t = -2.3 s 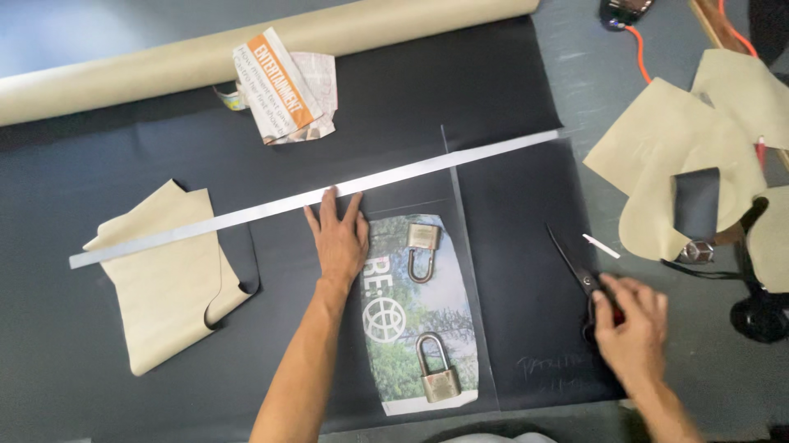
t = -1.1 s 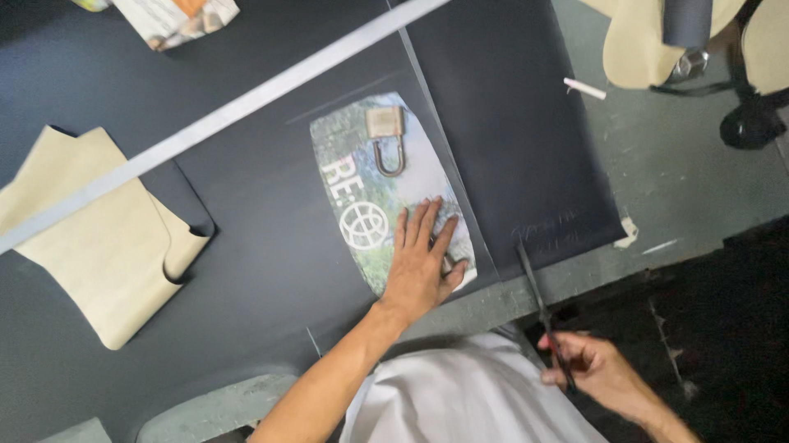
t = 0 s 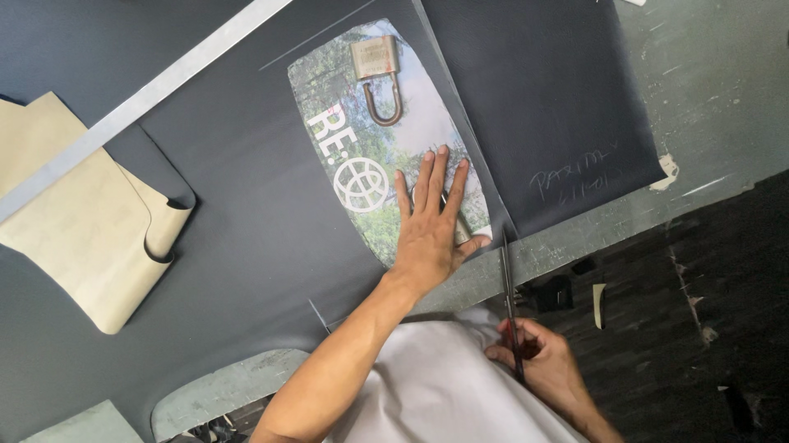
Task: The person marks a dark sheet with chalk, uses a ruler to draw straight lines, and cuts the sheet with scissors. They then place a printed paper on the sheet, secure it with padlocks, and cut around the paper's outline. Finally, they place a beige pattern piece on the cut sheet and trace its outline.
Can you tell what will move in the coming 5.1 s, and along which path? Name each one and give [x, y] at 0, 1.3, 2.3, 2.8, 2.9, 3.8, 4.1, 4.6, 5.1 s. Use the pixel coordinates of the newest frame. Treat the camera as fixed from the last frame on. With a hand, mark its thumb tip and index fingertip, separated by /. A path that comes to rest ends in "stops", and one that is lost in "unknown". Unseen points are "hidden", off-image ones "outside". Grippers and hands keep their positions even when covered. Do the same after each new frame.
scissors with red and black handles: [510, 310] [511, 269] [512, 243] [512, 228] [513, 227] [515, 212] [513, 204] [512, 195] [509, 186]
right hand: [487, 353]/[499, 338] [492, 323]/[504, 307] [495, 294]/[507, 275] [498, 279]/[510, 264] [499, 278]/[511, 263] [501, 263]/[515, 252] [498, 258]/[515, 244] [498, 248]/[515, 235] [493, 237]/[512, 226]

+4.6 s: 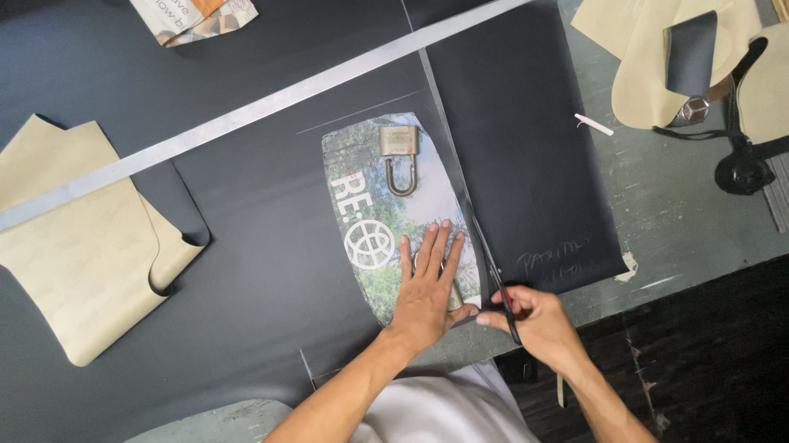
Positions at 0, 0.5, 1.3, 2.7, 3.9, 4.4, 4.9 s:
scissors with red and black handles: [496, 273] [493, 265] [490, 255] [484, 248] [475, 215] [471, 200] [464, 184]
left hand: [476, 315]/[458, 235] [475, 315]/[458, 235] [435, 194]/[406, 153] [431, 179]/[400, 105] stops
right hand: [481, 321]/[496, 309] [478, 310]/[494, 301] [477, 299]/[490, 290] [470, 292]/[483, 284] [462, 259]/[477, 251] [457, 244]/[472, 236] [453, 227]/[467, 218]

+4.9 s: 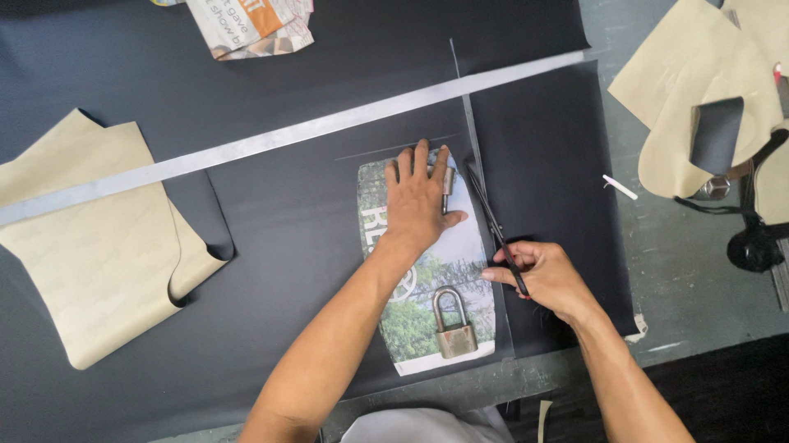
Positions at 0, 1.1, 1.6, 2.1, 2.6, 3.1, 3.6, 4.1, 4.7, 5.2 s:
scissors with red and black handles: [497, 230] [485, 204] [492, 240] [509, 373] outside outside outside outside [415, 424] [399, 400]
left hand: [462, 221]/[441, 146] [461, 219]/[440, 146] [451, 202]/[432, 142] [376, 205]/[378, 183] [371, 285]/[366, 254] [382, 420]/[356, 340] [382, 421]/[357, 343] [381, 426]/[356, 344] [377, 426]/[352, 344] [372, 423]/[347, 342]
right hand: [484, 271]/[495, 263] [475, 245]/[485, 237] [482, 282]/[490, 273] [500, 423]/[506, 403] outside outside outside outside outside outside/[396, 439]

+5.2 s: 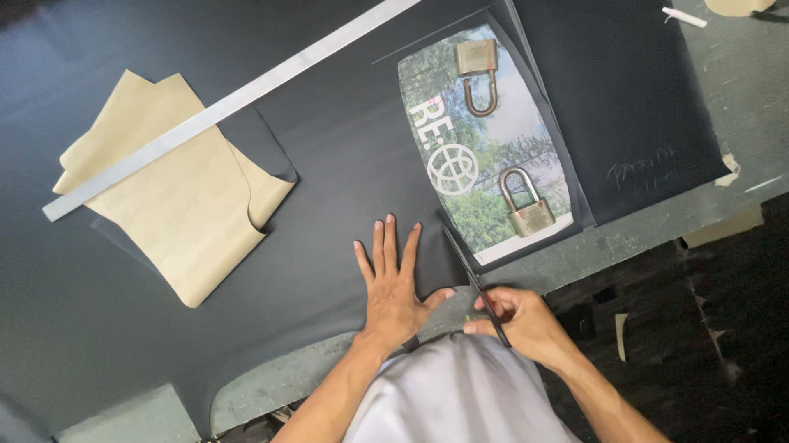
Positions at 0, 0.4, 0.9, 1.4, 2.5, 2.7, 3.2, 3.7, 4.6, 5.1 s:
scissors with red and black handles: [473, 278] [452, 253] [435, 224] [417, 203] [378, 121] [375, 124] [453, 160] [579, 15] outside outside
left hand: [452, 297]/[413, 226] [447, 293]/[408, 223] [441, 291]/[408, 224] [443, 291]/[406, 225] [442, 287]/[402, 221] [442, 288]/[401, 222] [438, 280]/[406, 236] [481, 90]/[453, 76] [488, 32]/[431, 41] [488, 32]/[430, 39]
right hand: [467, 330]/[477, 314] [448, 305]/[458, 293] [432, 275]/[442, 269] [412, 250]/[422, 247] [371, 161]/[383, 169] [370, 158]/[382, 166] [465, 184]/[466, 189] [589, 63]/[581, 72] outside [566, 6]/[553, 0]

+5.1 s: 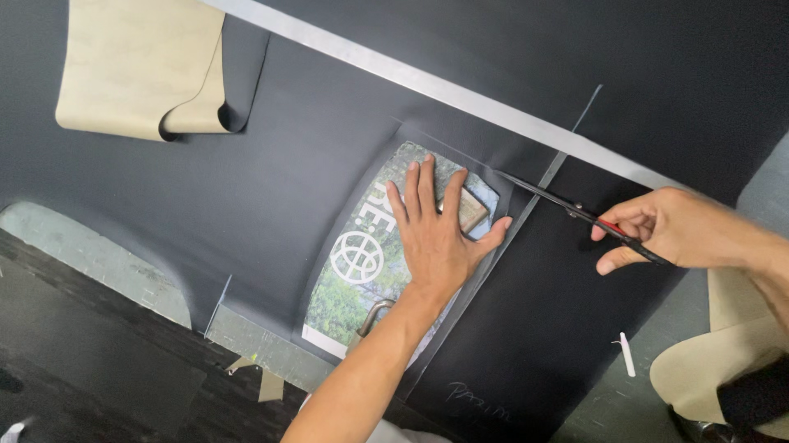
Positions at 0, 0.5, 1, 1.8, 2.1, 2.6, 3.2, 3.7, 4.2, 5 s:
scissors with red and black handles: [579, 212] [544, 193] [521, 180] [531, 211] [641, 393] outside outside stops
open padlock with dark shackle: [470, 212] [470, 212] [470, 212] [470, 212] [478, 229] [515, 277] [566, 388] stops
closed padlock with shiny shackle: [372, 320] [372, 320] [372, 320] [372, 320] [372, 320] [372, 320] [372, 320] [380, 356] [480, 441] outside
white chalk stick: [626, 354] [626, 354] [626, 354] [626, 354] [626, 354] [626, 354] [629, 358] hidden hidden [510, 420]
printed paper pattern with dark cut piece: [390, 256] [390, 256] [390, 256] [390, 256] [390, 256] [390, 256] [390, 256] [400, 268] [358, 392] [394, 278]
left hand: [510, 222]/[463, 172] [510, 222]/[459, 169] [512, 222]/[458, 166] [513, 232]/[457, 179] [489, 260]/[477, 222] [513, 297]/[519, 267] [371, 368]/[368, 346] [346, 345]/[321, 320] outside [358, 297]/[376, 289]
right hand: [591, 269]/[599, 243] [559, 251]/[569, 226] [528, 234]/[538, 205] [536, 281]/[545, 243] [612, 440]/[646, 407] outside [627, 369]/[644, 356] [375, 394]/[386, 362] [465, 432]/[483, 408] [501, 435]/[512, 415]

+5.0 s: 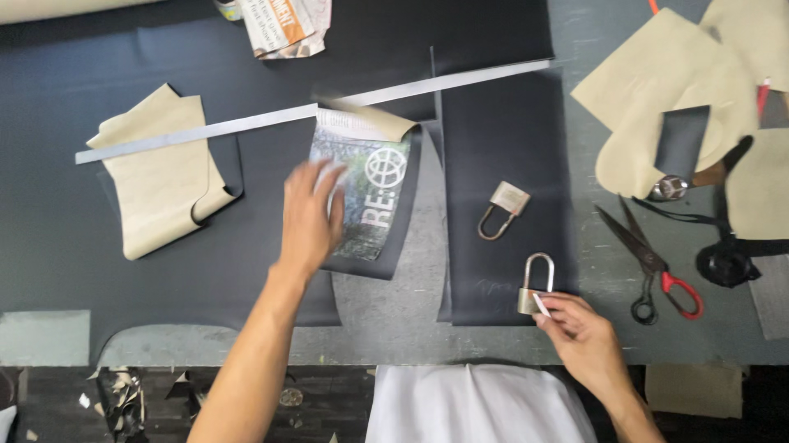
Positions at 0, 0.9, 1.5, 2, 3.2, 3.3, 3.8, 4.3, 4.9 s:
white chalk stick: [541, 305] [422, 273] [428, 284] [441, 285] [529, 241] [551, 239] outside hidden hidden
printed paper pattern with dark cut piece: [365, 191] [417, 175] [417, 175] [417, 175] [387, 209] [389, 214] [389, 199] outside outside
left hand: [340, 192]/[342, 163] [411, 279]/[405, 232] [414, 288]/[407, 231] [414, 288]/[406, 232] [427, 278]/[411, 249] [434, 279]/[417, 243] [411, 213]/[388, 218] outside outside
right hand: [540, 317]/[538, 297] [427, 286]/[417, 266] [438, 286]/[430, 275] [449, 285]/[442, 274] [544, 266]/[524, 252] [571, 265]/[551, 249] outside outside outside

